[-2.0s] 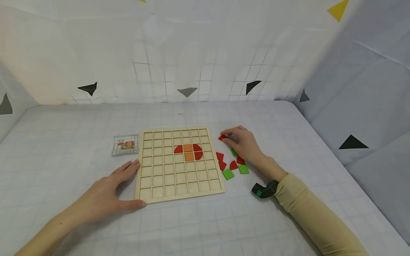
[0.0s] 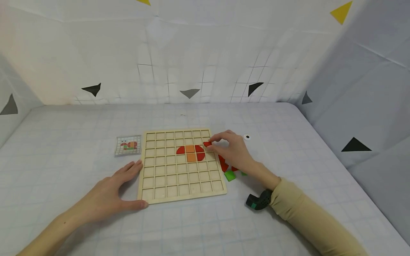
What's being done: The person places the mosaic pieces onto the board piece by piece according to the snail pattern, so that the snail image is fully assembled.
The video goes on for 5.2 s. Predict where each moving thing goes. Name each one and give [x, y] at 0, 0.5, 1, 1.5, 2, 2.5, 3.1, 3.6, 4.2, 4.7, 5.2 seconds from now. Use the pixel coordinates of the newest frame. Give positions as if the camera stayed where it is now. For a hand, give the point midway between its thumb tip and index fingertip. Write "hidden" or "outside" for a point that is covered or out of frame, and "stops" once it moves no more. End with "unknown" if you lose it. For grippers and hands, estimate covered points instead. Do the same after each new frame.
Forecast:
red quarter-circle mosaic piece: [207, 144] [192, 155] [183, 157] stops
right hand: [213, 145] [198, 155] [188, 158] [188, 159] [188, 159] [188, 158] [189, 157] [215, 148] [240, 156] [239, 165] [240, 161]

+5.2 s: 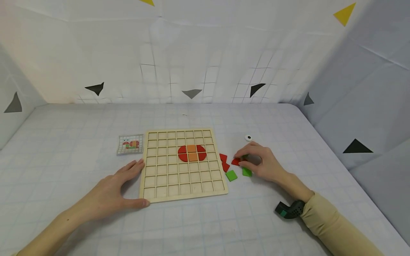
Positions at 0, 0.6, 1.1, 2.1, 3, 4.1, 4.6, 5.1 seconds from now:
red quarter-circle mosaic piece: [235, 162] [234, 160] [234, 154] [207, 155] [203, 164] stops
right hand: [242, 162] [240, 164] [239, 158] [211, 158] [209, 167] [210, 165] [231, 154] [247, 150]

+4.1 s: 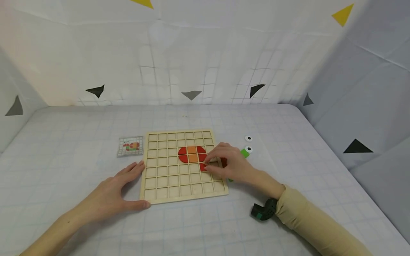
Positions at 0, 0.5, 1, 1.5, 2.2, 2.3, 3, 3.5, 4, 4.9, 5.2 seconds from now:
green square mosaic piece: [245, 154] [245, 154] [243, 153] [241, 151] [240, 149] [239, 149] [211, 155] [198, 162] [196, 164] [194, 167] [194, 167]
right hand: [210, 166] [231, 155] [247, 151] [245, 151] [246, 150] [245, 150] [217, 157] [203, 163] [201, 166] [200, 169] [200, 170]

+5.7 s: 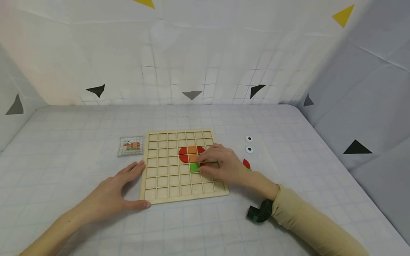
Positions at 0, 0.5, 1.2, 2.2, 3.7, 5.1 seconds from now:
green square mosaic piece: [247, 172] [247, 172] [247, 174] [243, 167] [214, 155] [184, 168]
right hand: [204, 167] [238, 160] [245, 166] [245, 164] [220, 156] [189, 169]

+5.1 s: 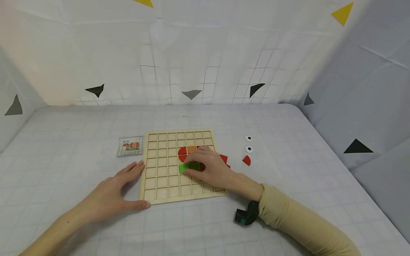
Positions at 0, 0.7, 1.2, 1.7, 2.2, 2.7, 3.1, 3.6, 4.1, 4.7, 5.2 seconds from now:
red quarter-circle mosaic piece: [224, 159] [224, 159] [224, 159] [224, 159] [223, 156] [223, 156] [223, 156] [224, 150] [201, 157] [176, 167] [173, 168]
right hand: [188, 169] [189, 170] [202, 159] [231, 155] [231, 159] [231, 158] [231, 158] [230, 153] [208, 159] [183, 169] [179, 171]

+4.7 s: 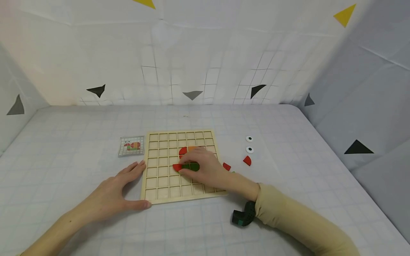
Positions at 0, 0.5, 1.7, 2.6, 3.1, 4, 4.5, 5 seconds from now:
green square mosaic piece: [233, 177] [233, 177] [233, 177] [233, 163] [234, 162] [230, 158] [203, 161] [184, 160]
right hand: [184, 169] [180, 171] [220, 166] [236, 165] [237, 164] [235, 160] [207, 162] [187, 161]

